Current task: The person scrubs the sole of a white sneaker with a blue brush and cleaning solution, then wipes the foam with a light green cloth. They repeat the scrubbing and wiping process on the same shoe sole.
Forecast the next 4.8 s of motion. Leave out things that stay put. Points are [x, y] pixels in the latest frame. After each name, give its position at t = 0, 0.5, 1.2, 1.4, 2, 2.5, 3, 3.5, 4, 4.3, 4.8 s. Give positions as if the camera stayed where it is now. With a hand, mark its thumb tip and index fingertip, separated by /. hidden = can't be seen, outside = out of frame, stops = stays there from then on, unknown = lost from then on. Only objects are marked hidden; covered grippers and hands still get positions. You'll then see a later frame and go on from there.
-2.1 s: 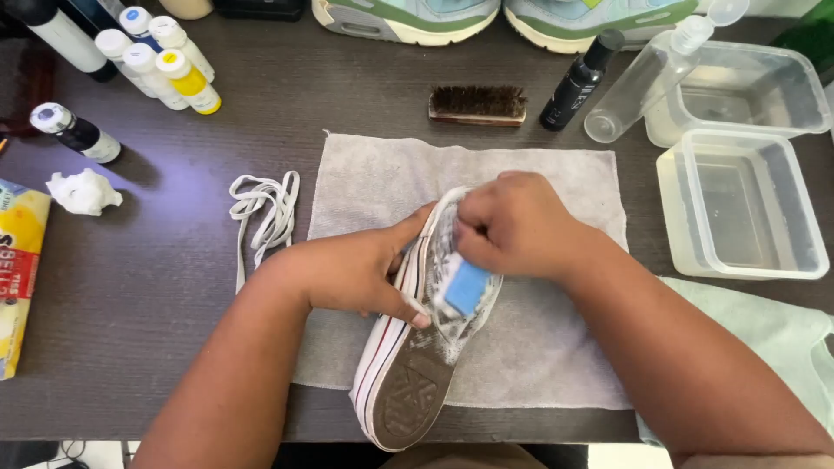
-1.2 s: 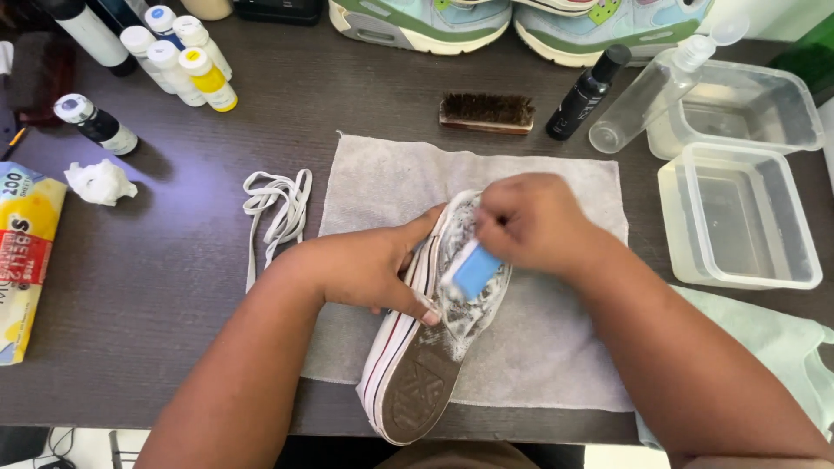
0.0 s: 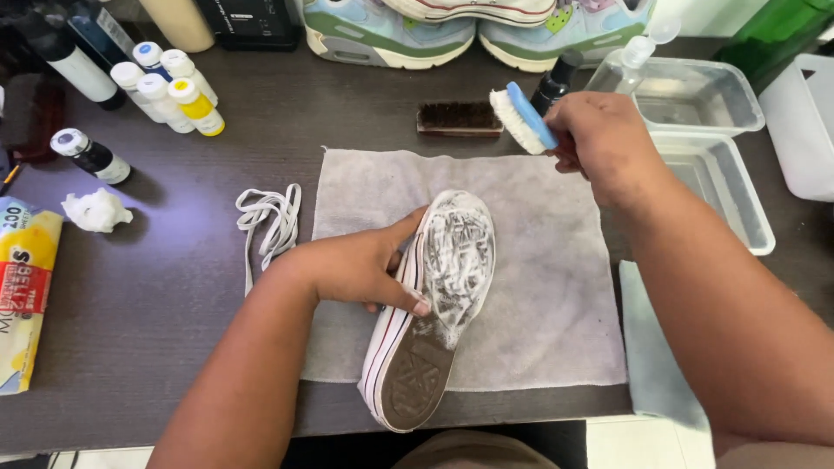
blue and red scrub brush: [537, 125] [561, 161] [558, 181] stops
light green cloth: [662, 352] [662, 352] [662, 352] [662, 352] [720, 338] [700, 348] [683, 346] [682, 335] [747, 352] [735, 349] [700, 336]
left hand: [428, 310]/[427, 205] [432, 314]/[431, 207] [436, 316]/[463, 211] [435, 315]/[459, 211] [430, 314]/[456, 213] [436, 314]/[457, 216] [434, 314]/[450, 211] [435, 314]/[454, 213] [433, 314]/[455, 210] [435, 315]/[461, 210] [431, 312]/[451, 209]
right hand: [553, 119]/[547, 134] [566, 179]/[580, 175] [692, 305]/[696, 295] [728, 331]/[768, 329] [782, 332]/[816, 331] [736, 347]/[740, 321] [719, 332]/[757, 305] [697, 386]/[696, 373] outside [799, 366]/outside [674, 401]/[718, 314]

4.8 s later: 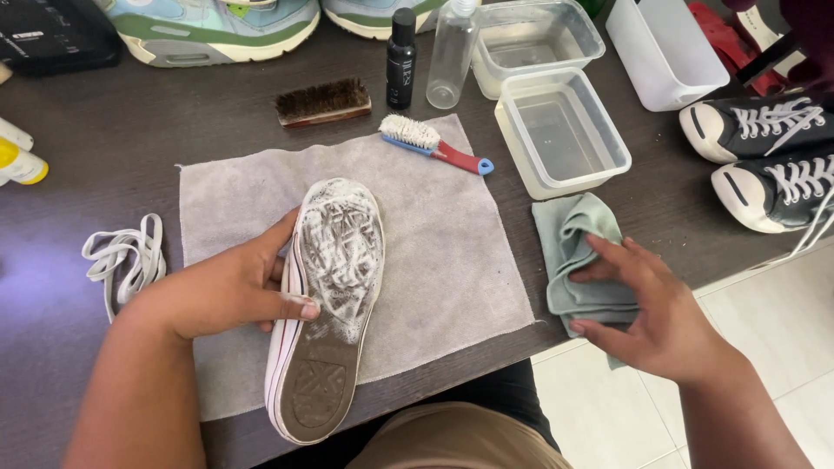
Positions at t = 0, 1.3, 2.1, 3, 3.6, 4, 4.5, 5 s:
white sneaker with brown sole: [326, 310] [315, 314] [309, 317] [312, 320] [323, 315] stops
light green cloth: [585, 264] [372, 93] [350, 209] [386, 278] [423, 156] [347, 184] [373, 278] [404, 199]
left hand: [316, 315]/[323, 202] [306, 325]/[304, 194] [304, 320]/[303, 230] [303, 327]/[315, 213] [302, 242]/[315, 225] [292, 226]/[312, 219] [296, 227]/[317, 221] [292, 225]/[309, 220]
right hand: [575, 330]/[591, 240] [369, 141]/[395, 44] [362, 254]/[306, 222] [423, 299]/[373, 323] [451, 133]/[437, 111] [368, 222]/[312, 192] [385, 329]/[338, 325] [433, 192]/[424, 118]

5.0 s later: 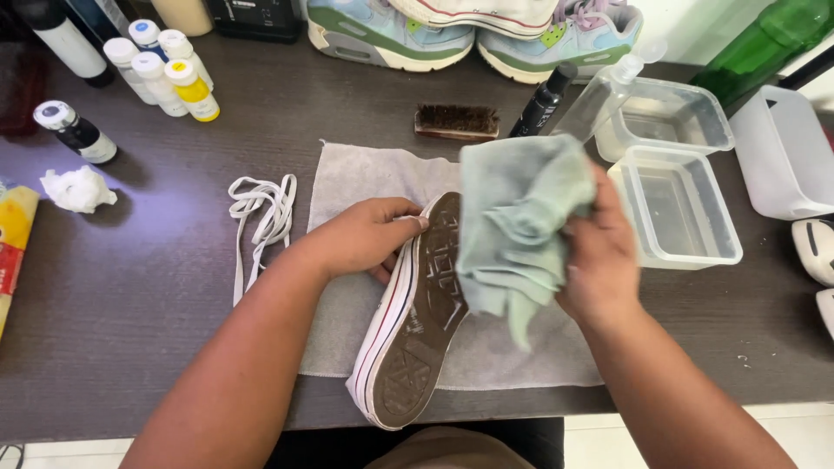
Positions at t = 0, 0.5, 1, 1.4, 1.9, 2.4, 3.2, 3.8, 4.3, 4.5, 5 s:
light green cloth: [521, 228] [470, 259] [461, 256] [481, 305] [477, 242] [541, 231] [469, 236] [462, 241] [463, 265] [463, 250] [465, 253]
left hand: [425, 222]/[428, 221] [423, 221]/[431, 223] [425, 222]/[426, 224] [427, 221]/[431, 215] [423, 220]/[426, 199] [419, 222]/[426, 205] [416, 218]/[426, 211] [421, 234]/[428, 195] stops
right hand: [557, 230]/[571, 162] [471, 323]/[463, 240] [464, 286]/[446, 232] [496, 325]/[487, 274] [496, 255]/[464, 213] [563, 228]/[548, 194] [484, 272]/[461, 225] [475, 268]/[443, 230] [473, 300]/[448, 266] [478, 291]/[453, 237] [454, 307]/[453, 259]

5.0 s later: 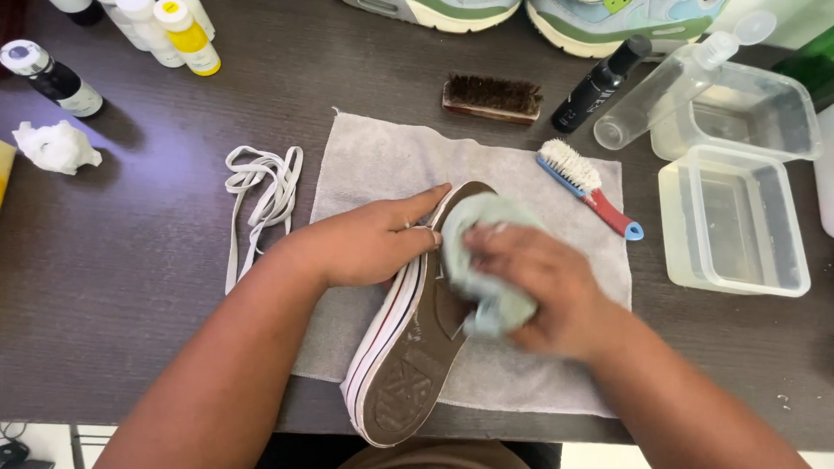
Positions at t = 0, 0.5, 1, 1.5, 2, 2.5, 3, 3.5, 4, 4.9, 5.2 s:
light green cloth: [490, 261] [476, 312] [487, 313] [492, 277] [510, 249] [520, 241] [499, 289] [489, 317] [499, 269] [532, 246] [515, 235]
right hand: [469, 321]/[474, 267] [447, 378]/[442, 337] [478, 370]/[467, 330] [489, 334]/[471, 284] [504, 294]/[520, 238] [507, 284]/[510, 240] [480, 365]/[479, 302] [480, 399]/[459, 344] [509, 336]/[520, 260] [530, 276]/[541, 212] [516, 304]/[484, 215]

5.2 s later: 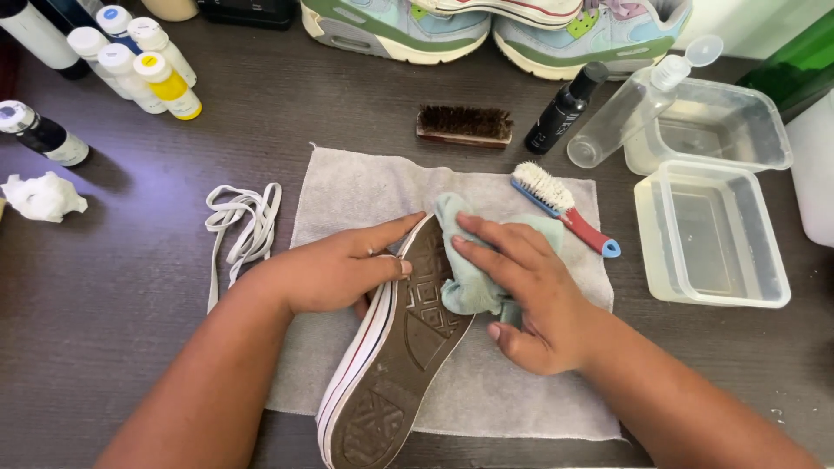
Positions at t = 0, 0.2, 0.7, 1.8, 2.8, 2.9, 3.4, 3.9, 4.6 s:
light green cloth: [482, 261] [482, 251] [468, 253] [474, 258] [469, 256] [449, 288] [452, 272] [467, 249] [467, 243]
right hand: [487, 330]/[452, 242] [461, 291]/[456, 237] [472, 303]/[474, 237] [474, 258]/[481, 210] [462, 282]/[463, 237] [434, 336]/[443, 279] [456, 315]/[452, 280] [465, 282]/[465, 248] [461, 274]/[461, 239]

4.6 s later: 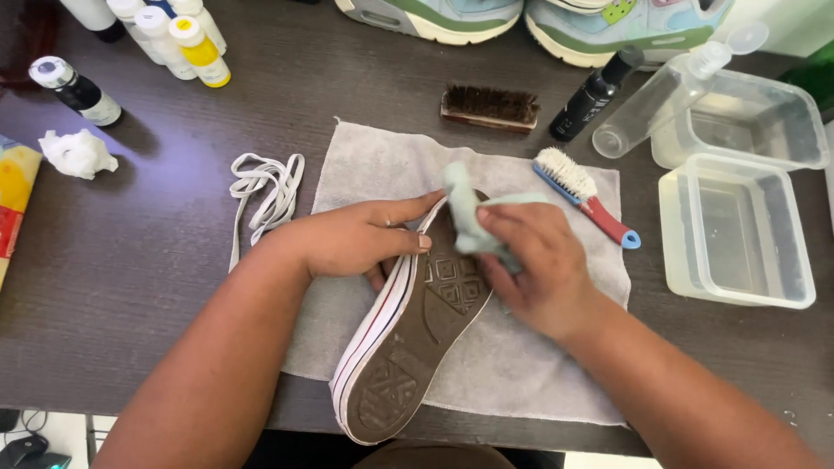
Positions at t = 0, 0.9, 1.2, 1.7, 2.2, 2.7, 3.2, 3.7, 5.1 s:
light green cloth: [487, 221] [450, 262] [455, 230] [467, 227] [496, 193] [466, 245] [493, 215] [508, 203] [492, 231]
left hand: [427, 239]/[442, 196] [421, 237]/[441, 198] [419, 241]/[437, 219] [426, 240]/[441, 212] [429, 241]/[441, 199] [422, 239]/[436, 202] [429, 242]/[442, 195] stops
right hand: [479, 252]/[481, 217] [458, 302]/[448, 276] [457, 266]/[452, 236] [470, 260]/[468, 230] [491, 208]/[499, 181] [466, 287]/[466, 253] [490, 241]/[489, 221] [508, 230]/[509, 207] [490, 261]/[491, 243]

